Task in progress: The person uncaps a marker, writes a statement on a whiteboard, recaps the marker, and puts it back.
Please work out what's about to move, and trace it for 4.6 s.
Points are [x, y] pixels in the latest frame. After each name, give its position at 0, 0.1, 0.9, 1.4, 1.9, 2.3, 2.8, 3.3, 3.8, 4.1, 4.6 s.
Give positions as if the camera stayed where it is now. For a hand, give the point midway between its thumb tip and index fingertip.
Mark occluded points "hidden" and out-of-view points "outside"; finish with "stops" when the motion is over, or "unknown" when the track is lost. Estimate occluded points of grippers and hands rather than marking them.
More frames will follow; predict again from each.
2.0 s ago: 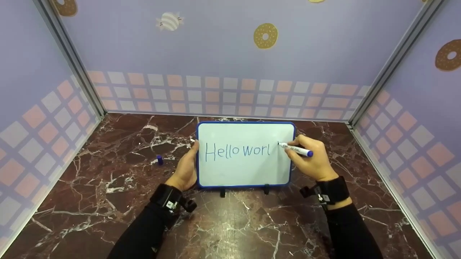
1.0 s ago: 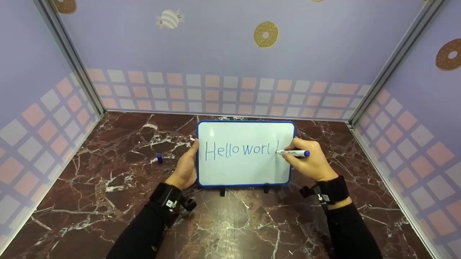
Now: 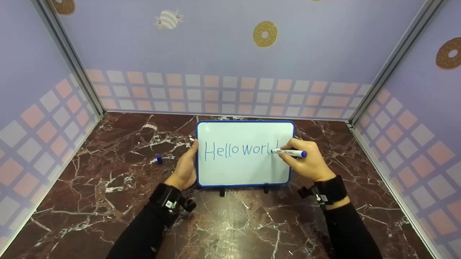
white whiteboard marker with blue end: [290, 153] [290, 152] [294, 150] [295, 151] [296, 152] [296, 152] [298, 151] [304, 148] stops
right hand: [279, 151] [280, 150] [284, 148] [284, 150] [284, 151] [285, 151] [286, 151] [293, 145] stops

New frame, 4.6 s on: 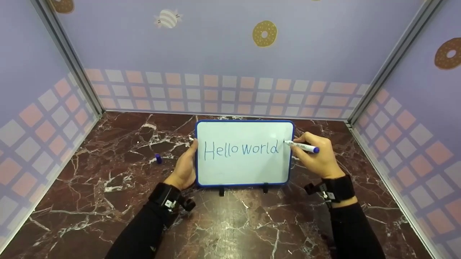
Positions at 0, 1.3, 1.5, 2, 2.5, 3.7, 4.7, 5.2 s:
left hand: [201, 136] [201, 135] [201, 135] [201, 135] [201, 135] [201, 136] [179, 127] [155, 126]

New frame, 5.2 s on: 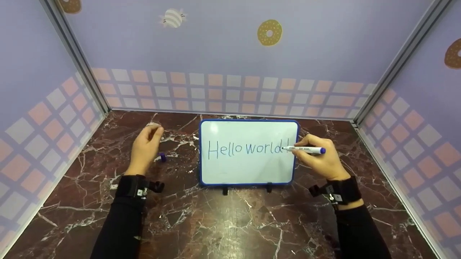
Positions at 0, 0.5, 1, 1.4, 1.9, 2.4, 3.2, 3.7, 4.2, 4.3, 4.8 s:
white whiteboard marker with blue end: [305, 149] [305, 149] [304, 149] [303, 148] [300, 148] [293, 147] [283, 148] [275, 153] [270, 157] [270, 157] [267, 161]
blue marker cap: [163, 157] [163, 157] [161, 154] [156, 148] [164, 140] [176, 128] [221, 143] [234, 151] [239, 156] [239, 157] [242, 160]
left hand: [160, 125] [168, 144] [166, 153] [165, 144] [165, 124] [181, 123] [222, 140] [234, 148] [240, 154] [240, 155] [243, 158]
right hand: [293, 148] [293, 148] [291, 147] [291, 147] [290, 145] [286, 144] [282, 148] [275, 154] [273, 157] [272, 157] [269, 159]

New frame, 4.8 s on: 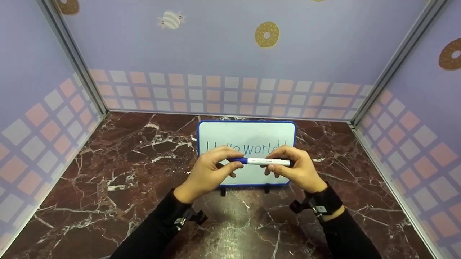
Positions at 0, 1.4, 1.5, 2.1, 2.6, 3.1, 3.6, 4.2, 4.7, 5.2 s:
white whiteboard marker with blue end: [265, 162] [260, 162] [260, 163] [259, 163] [256, 163] [267, 153] [306, 131] [323, 137] [321, 149] [319, 155]
blue marker cap: [239, 160] [238, 160] [238, 161] [238, 162] [234, 159] [247, 146] [289, 118] [312, 127] [309, 141] [308, 148]
left hand: [241, 159] [239, 160] [239, 160] [240, 160] [236, 157] [224, 146] [196, 128] [181, 125] [173, 134] [172, 139]
right hand: [267, 160] [259, 162] [259, 162] [257, 162] [251, 162] [265, 152] [303, 131] [320, 138] [320, 149] [317, 155]

